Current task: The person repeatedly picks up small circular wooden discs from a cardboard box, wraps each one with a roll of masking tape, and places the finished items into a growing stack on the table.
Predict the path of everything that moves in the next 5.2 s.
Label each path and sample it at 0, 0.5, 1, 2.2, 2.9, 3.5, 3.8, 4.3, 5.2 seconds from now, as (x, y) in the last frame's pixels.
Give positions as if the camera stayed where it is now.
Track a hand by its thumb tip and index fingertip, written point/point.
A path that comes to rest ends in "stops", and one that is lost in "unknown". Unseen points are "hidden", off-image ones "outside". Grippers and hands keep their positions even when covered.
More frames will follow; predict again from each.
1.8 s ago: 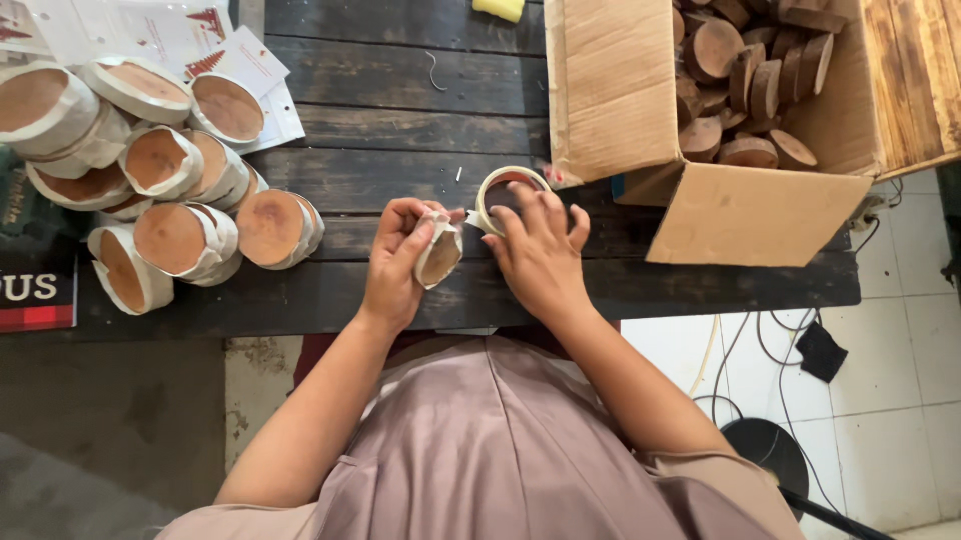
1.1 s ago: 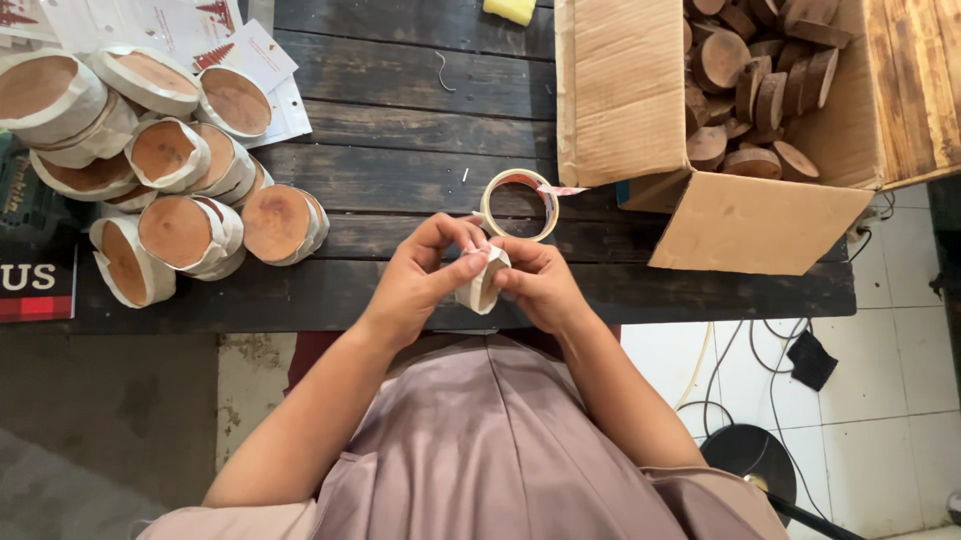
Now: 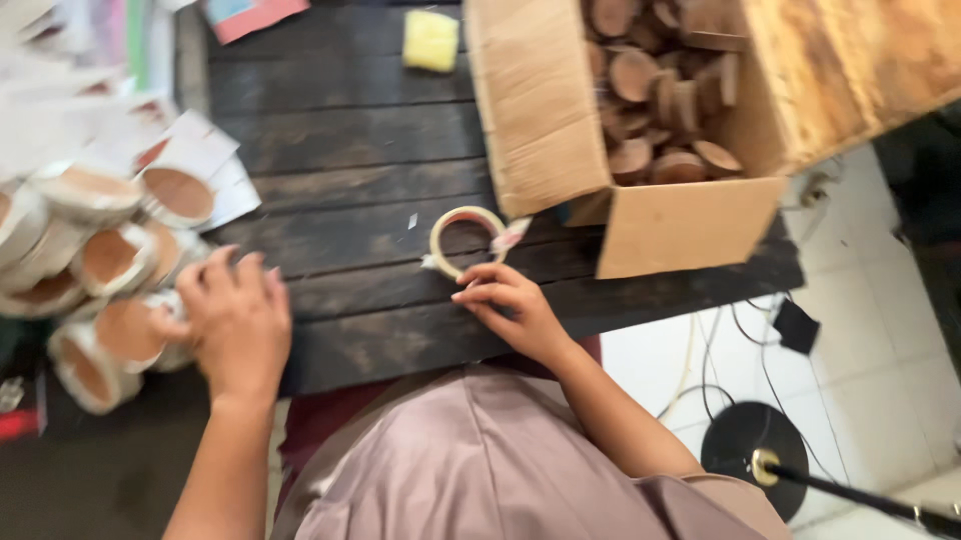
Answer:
roll of masking tape: (468, 243) (468, 243) (468, 243) (468, 243) (492, 272) (465, 295) (465, 289) (476, 279) (485, 263)
wooden disc with taped rim: (329, 313) (231, 291) stops
small wooden disc: hidden outside (609, 13) (409, 235) (404, 281) (419, 295) (419, 286) (443, 286) (433, 263)
left hand: (270, 279)/(258, 264) (387, 291)/(392, 274) (387, 282)/(386, 255) (411, 245)/(395, 223) (400, 292)/(419, 264) (452, 294)/(446, 288) (454, 285)/(446, 283) (443, 258)/(456, 251) (454, 283)/(438, 250)
right hand: (467, 303)/(455, 298) (696, 139)/(675, 128) (619, 29)/outside (496, 224)/(480, 191) (507, 274)/(494, 263) (466, 302)/(456, 250) (462, 274)/(455, 267) (478, 250)/(469, 249) (468, 272)/(480, 246)

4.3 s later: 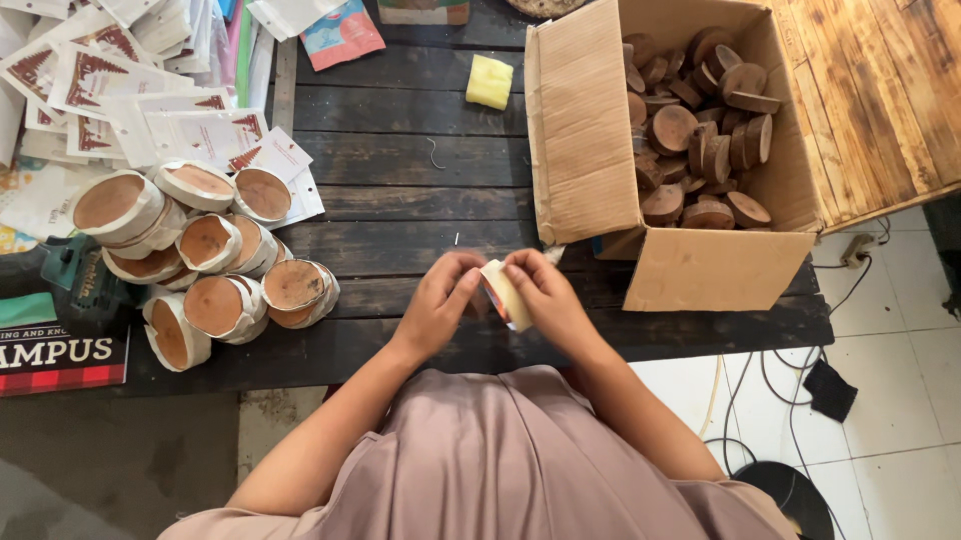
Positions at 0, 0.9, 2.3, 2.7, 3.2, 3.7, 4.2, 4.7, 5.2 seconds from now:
roll of masking tape: (506, 295) (517, 280) (526, 310) (536, 321) (535, 321) (534, 320) (545, 321) (524, 309) (514, 292)
small wooden disc: (478, 297) (474, 274) (458, 287) (456, 313) (469, 336) (483, 359) (510, 335) (496, 274) (473, 267)
left hand: (480, 273)/(492, 267) (489, 295)/(479, 264) (468, 306)/(426, 302) (465, 350)/(413, 349) (472, 377)/(415, 380) (489, 408)/(424, 407) (491, 354)/(443, 341) (477, 266)/(475, 235) (480, 268)/(465, 230)
right hand: (511, 269)/(503, 267) (503, 286)/(515, 264) (509, 348)/(520, 312) (511, 365)/(518, 335) (515, 362)/(522, 327) (520, 364)/(527, 333) (529, 350)/(528, 306) (509, 307)/(501, 256) (493, 299)/(507, 235)

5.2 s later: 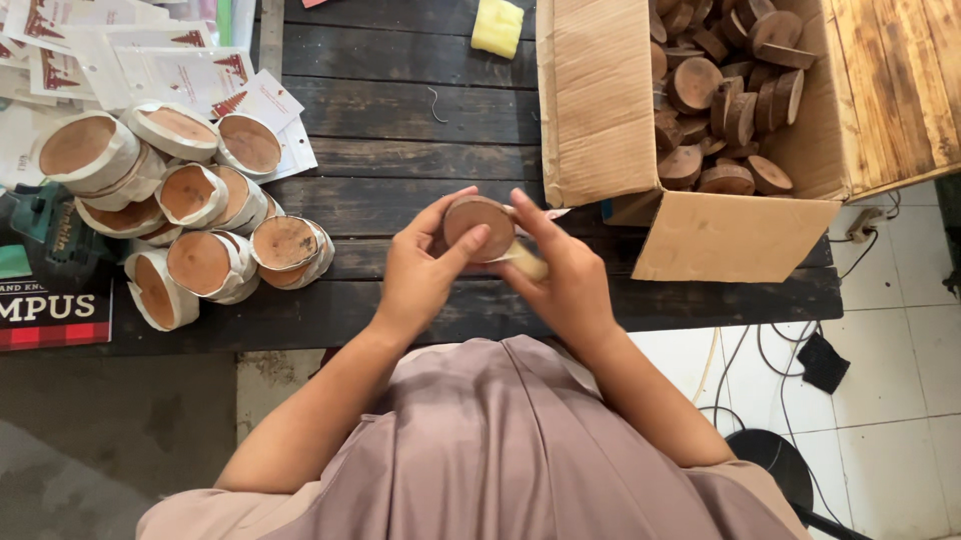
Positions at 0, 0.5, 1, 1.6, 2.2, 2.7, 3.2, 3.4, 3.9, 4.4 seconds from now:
roll of masking tape: (520, 256) (462, 294) (529, 265) (543, 263) (549, 257) (543, 253) (521, 244) (526, 227) (545, 222) (552, 224)
small wooden disc: (478, 229) (463, 220) (465, 228) (473, 241) (478, 261) (487, 296) (495, 315) (497, 293) (473, 251) (495, 272)
left hand: (485, 230)/(470, 189) (472, 216)/(456, 184) (475, 230)/(460, 195) (480, 241)/(475, 224) (471, 266)/(467, 257) (486, 302)/(488, 293) (495, 319)/(488, 313) (505, 304)/(497, 272) (488, 250)/(439, 199) (509, 286)/(506, 230)
right hand: (497, 263)/(516, 194) (505, 295)/(485, 230) (553, 242)/(539, 220) (555, 232)/(549, 213) (555, 220)/(550, 205) (546, 216)/(540, 203) (536, 207)/(533, 219) (553, 195)/(542, 210) (588, 207)/(569, 219) (593, 205)/(582, 210)

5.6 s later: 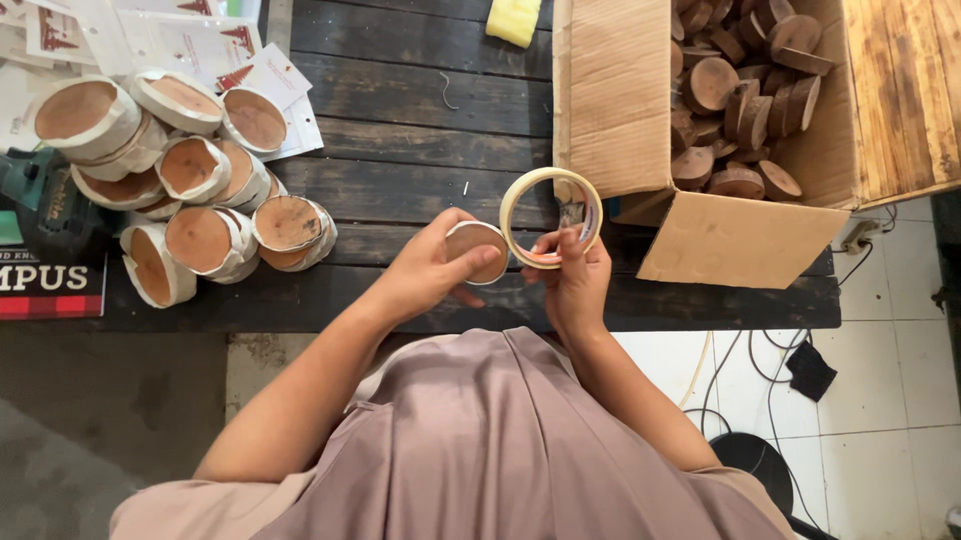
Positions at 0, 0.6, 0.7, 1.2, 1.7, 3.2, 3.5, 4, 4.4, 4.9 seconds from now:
roll of masking tape: (551, 218) (528, 213) (538, 209) (568, 218) (531, 210) (520, 227) (521, 228) (528, 228) (533, 220) (536, 223)
small wooden disc: (476, 252) (497, 289) (493, 285) (489, 276) (500, 294) (469, 269) (462, 266) (451, 260) (483, 257) (492, 288)
left hand: (497, 250)/(484, 230) (519, 294)/(519, 261) (506, 283)/(512, 259) (505, 273)/(497, 251) (521, 296)/(495, 258) (480, 255)/(474, 253) (482, 254)/(477, 256) (454, 225)/(460, 231) (471, 245)/(475, 234) (487, 311)/(496, 242)
right hand: (572, 226)/(562, 245) (548, 221)/(541, 238) (558, 218)/(551, 233) (584, 230)/(578, 245) (534, 214)/(543, 225) (500, 265)/(486, 245) (492, 259)/(492, 254) (499, 266)/(497, 258) (510, 257)/(519, 197) (496, 296)/(492, 280)

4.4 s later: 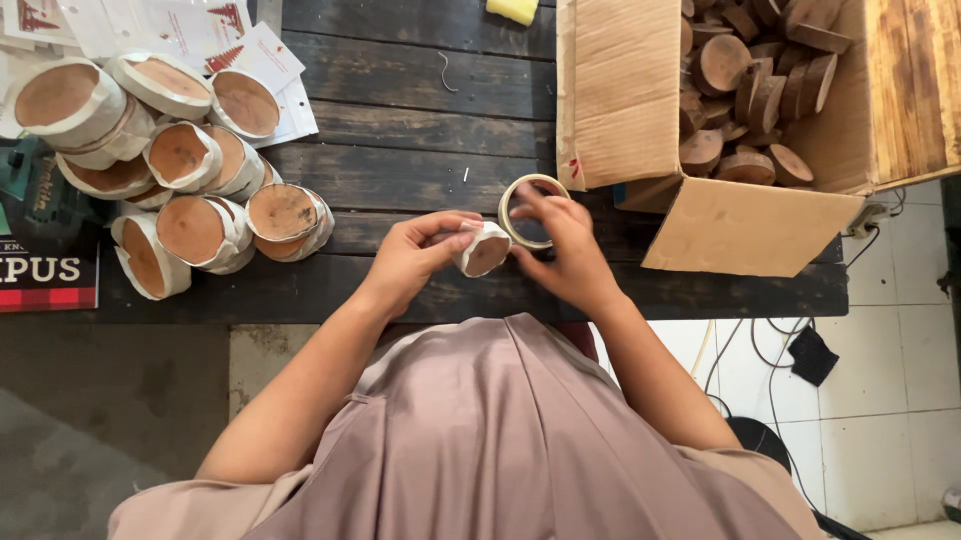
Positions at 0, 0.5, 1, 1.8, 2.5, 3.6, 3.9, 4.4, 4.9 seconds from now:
roll of masking tape: (535, 210) (538, 213) (538, 213) (538, 213) (538, 213) (556, 225) (534, 234) (530, 229) (530, 237)
small wooden disc: (483, 249) (492, 283) (437, 231) (361, 187) (299, 152) stops
dark brown wooden disc: (722, 66) (722, 66) (722, 66) (722, 66) (788, 40) (473, 222) (482, 228) (476, 284) (479, 297)
left hand: (471, 236)/(476, 226) (488, 305)/(497, 235) (448, 252)/(451, 183) (354, 162)/(336, 121) (473, 198)/(478, 172) (473, 238)/(472, 210) (481, 244)/(487, 217) (494, 236)/(488, 246) (496, 249)/(495, 254)
right hand: (511, 248)/(521, 187) (497, 289)/(493, 273) (466, 286)/(461, 246) (748, 155)/(726, 128) (791, 49)/(784, 44) (559, 231)/(557, 215) (538, 228)/(534, 226) (517, 249)/(515, 233) (510, 255)/(513, 235)

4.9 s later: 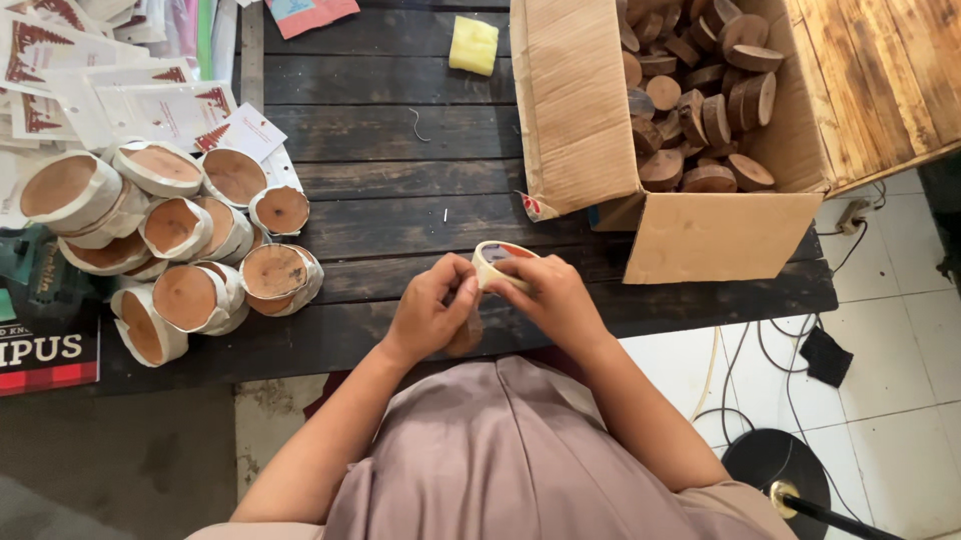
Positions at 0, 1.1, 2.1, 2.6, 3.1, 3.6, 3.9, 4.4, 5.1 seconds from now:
roll of masking tape: (508, 267) (513, 287) (535, 310) (534, 342) (530, 344) (528, 346) (522, 336) (500, 317) (492, 281)
dark brown wooden disc: (464, 330) (450, 339) (453, 246) (489, 270) (489, 287) (489, 286) (491, 279) (488, 264) (443, 260)
left hand: (476, 282)/(475, 287) (503, 304)/(492, 294) (405, 204)/(415, 161) (459, 249)/(458, 214) (460, 282)/(487, 264) (470, 288)/(468, 261) (472, 281)/(460, 264) (457, 244)/(466, 228) (465, 272)/(458, 251)
right hand: (489, 287)/(490, 267) (501, 325)/(513, 301) (545, 260)/(543, 262) (506, 290)/(511, 290) (499, 310)/(510, 307) (500, 309)/(509, 308) (501, 301)/(510, 297) (506, 269)/(500, 257) (514, 266)/(511, 244)

